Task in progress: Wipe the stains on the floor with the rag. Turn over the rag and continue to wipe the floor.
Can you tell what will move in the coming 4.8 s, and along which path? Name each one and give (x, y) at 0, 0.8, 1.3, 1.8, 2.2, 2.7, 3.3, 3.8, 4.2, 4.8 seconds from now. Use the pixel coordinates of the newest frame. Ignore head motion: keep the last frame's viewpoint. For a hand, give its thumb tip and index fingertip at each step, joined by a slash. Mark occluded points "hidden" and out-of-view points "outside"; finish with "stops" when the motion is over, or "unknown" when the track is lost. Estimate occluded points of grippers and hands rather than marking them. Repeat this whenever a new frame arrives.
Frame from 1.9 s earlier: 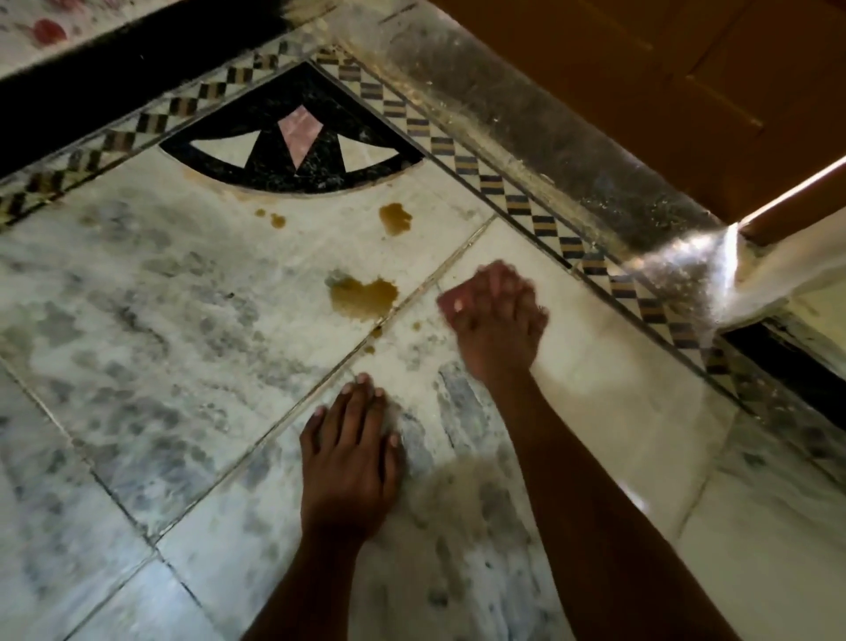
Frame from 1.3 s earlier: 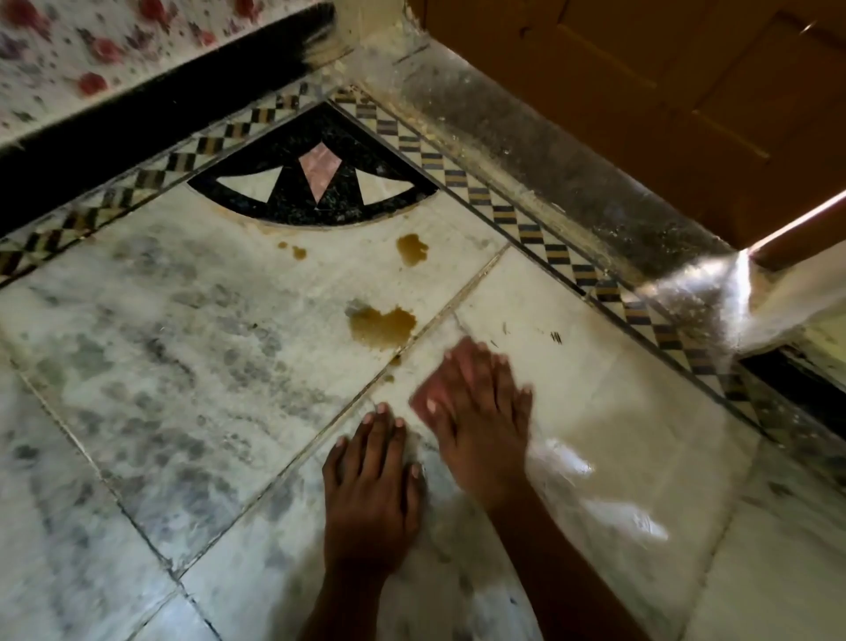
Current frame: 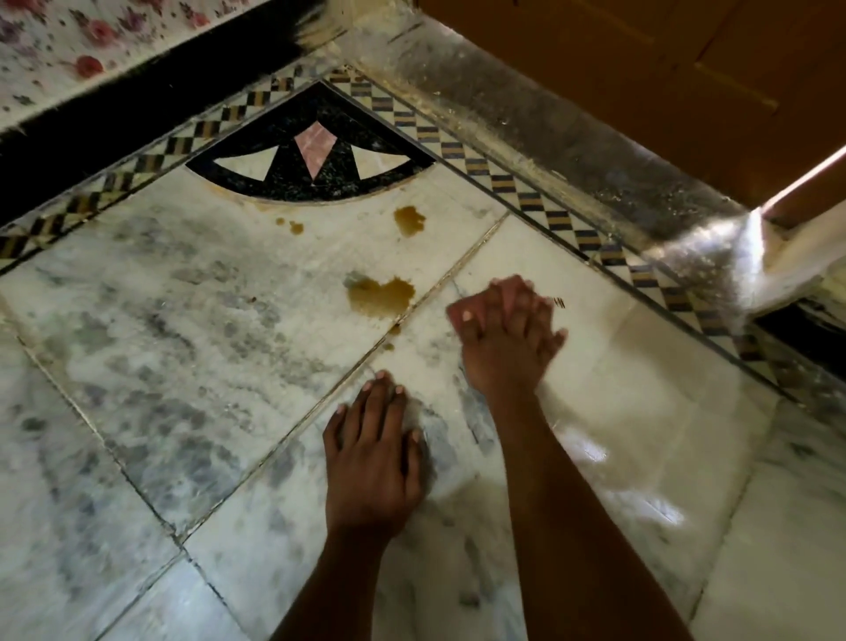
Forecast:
pink rag: (492, 308) (444, 362) (428, 399) (536, 427) (694, 565) (717, 581) (666, 588) (585, 626) (618, 578) (616, 574)
left hand: (411, 433)/(396, 390) (294, 387)/(274, 353) (294, 390)/(273, 354) (451, 410)/(455, 388) outside (642, 585)/(653, 621) (842, 370)/outside (496, 357)/(479, 409) (539, 453)/(532, 435) (574, 507)/(587, 475)
right hand: (472, 313)/(503, 282) (427, 375)/(464, 335) (412, 425)/(427, 376) (573, 392)/(510, 387) (739, 454)/(643, 450) (816, 514)/(687, 489) (674, 603)/(627, 497) (634, 578)/(645, 524) outside/(742, 543) (717, 544)/outside

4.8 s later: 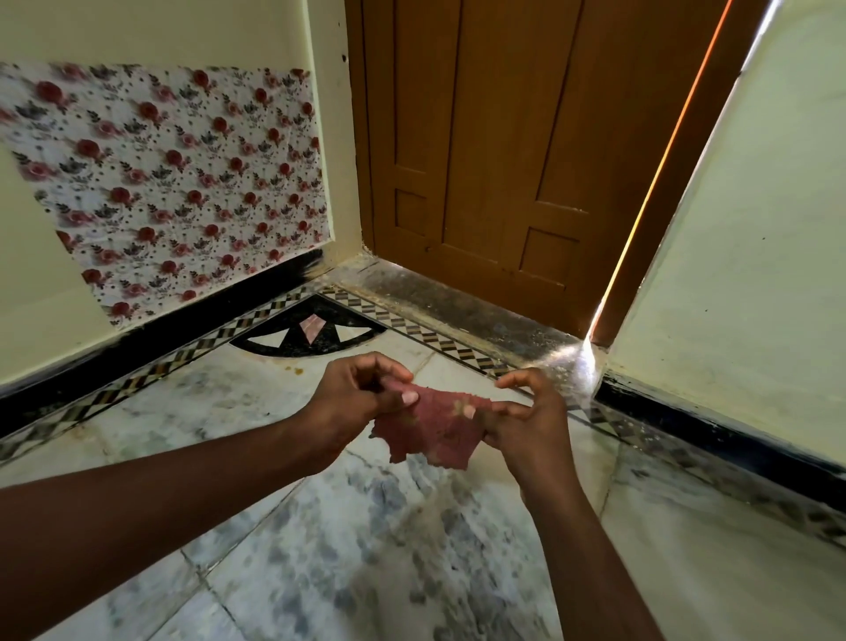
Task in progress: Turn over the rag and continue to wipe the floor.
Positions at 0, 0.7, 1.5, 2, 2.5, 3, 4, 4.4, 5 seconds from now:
pink rag: (431, 426) (384, 424) (376, 465) (341, 425) (326, 405) (317, 404) (344, 382) (319, 359) (314, 369)
left hand: (412, 400)/(409, 381) (360, 408)/(364, 400) (313, 447)/(321, 442) (270, 416)/(255, 398) stops
right hand: (465, 410)/(494, 382) (420, 408)/(415, 406) (387, 459)/(396, 441) (324, 435)/(346, 403) (307, 414)/(327, 385) (302, 414)/(321, 385) (334, 389)/(351, 361) (305, 369)/(322, 344) (302, 376)/(317, 350)

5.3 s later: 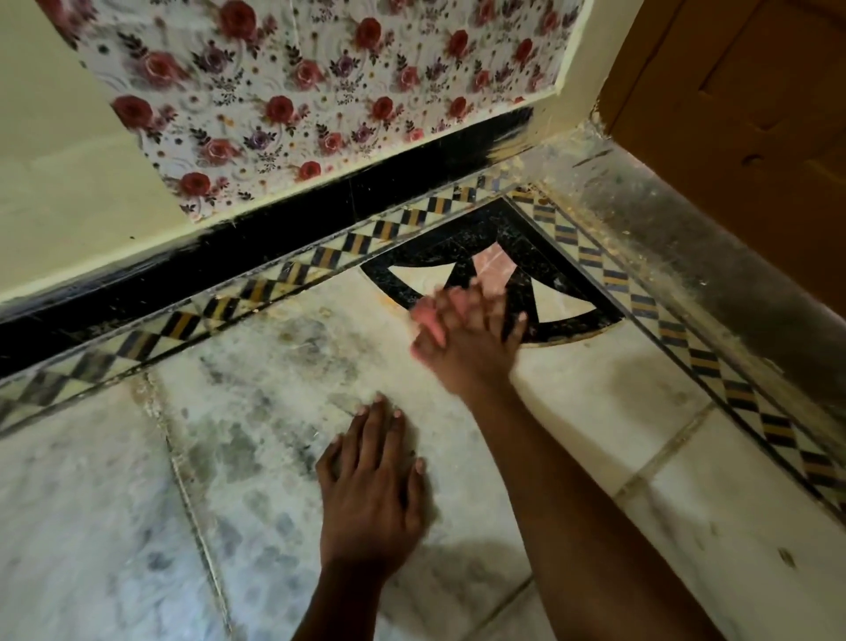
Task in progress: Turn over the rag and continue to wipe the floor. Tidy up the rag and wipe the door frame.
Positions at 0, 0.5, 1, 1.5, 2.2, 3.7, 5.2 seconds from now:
pink rag: (447, 319) (494, 284) (570, 286) (496, 349) (583, 362) (616, 443) outside
left hand: (413, 465)/(393, 418) (413, 465)/(395, 415) (414, 466)/(396, 416) (414, 466)/(396, 415) (412, 461)/(392, 414) (412, 461)/(392, 414) outside/(656, 570)
right hand: (417, 332)/(444, 287) (461, 293)/(491, 260) (531, 273)/(578, 269) (483, 367)/(492, 320) (549, 351)/(591, 344) (586, 451)/(625, 410) outside

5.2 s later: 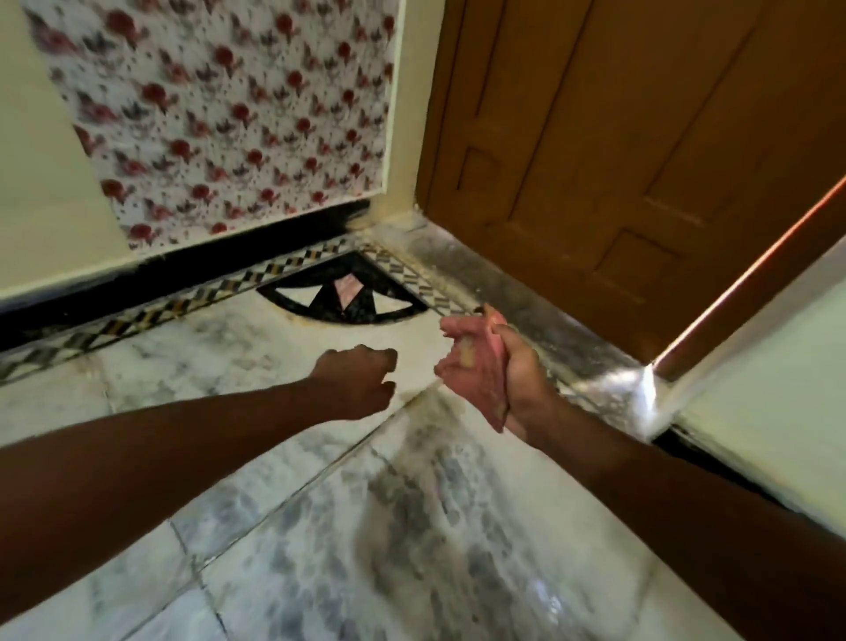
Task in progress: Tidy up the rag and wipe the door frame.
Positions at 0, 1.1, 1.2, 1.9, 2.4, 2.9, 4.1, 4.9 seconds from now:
pink rag: (476, 366) (583, 439) (567, 453) (537, 485) (517, 466) (509, 482) (554, 472) (696, 192)
left hand: (393, 381)/(390, 365) (552, 412)/(525, 402) (534, 412)/(519, 409) (535, 436)/(513, 407) (515, 405)/(497, 392) (485, 487)/(481, 494) (506, 414)/(531, 442) (632, 167)/(545, 179)
right hand: (489, 323)/(449, 334) (604, 387)/(585, 385) (575, 425)/(581, 406) (552, 454)/(564, 413) (547, 439)/(540, 445) (591, 390)/(606, 373) (587, 437)/(582, 398) (738, 158)/(739, 92)

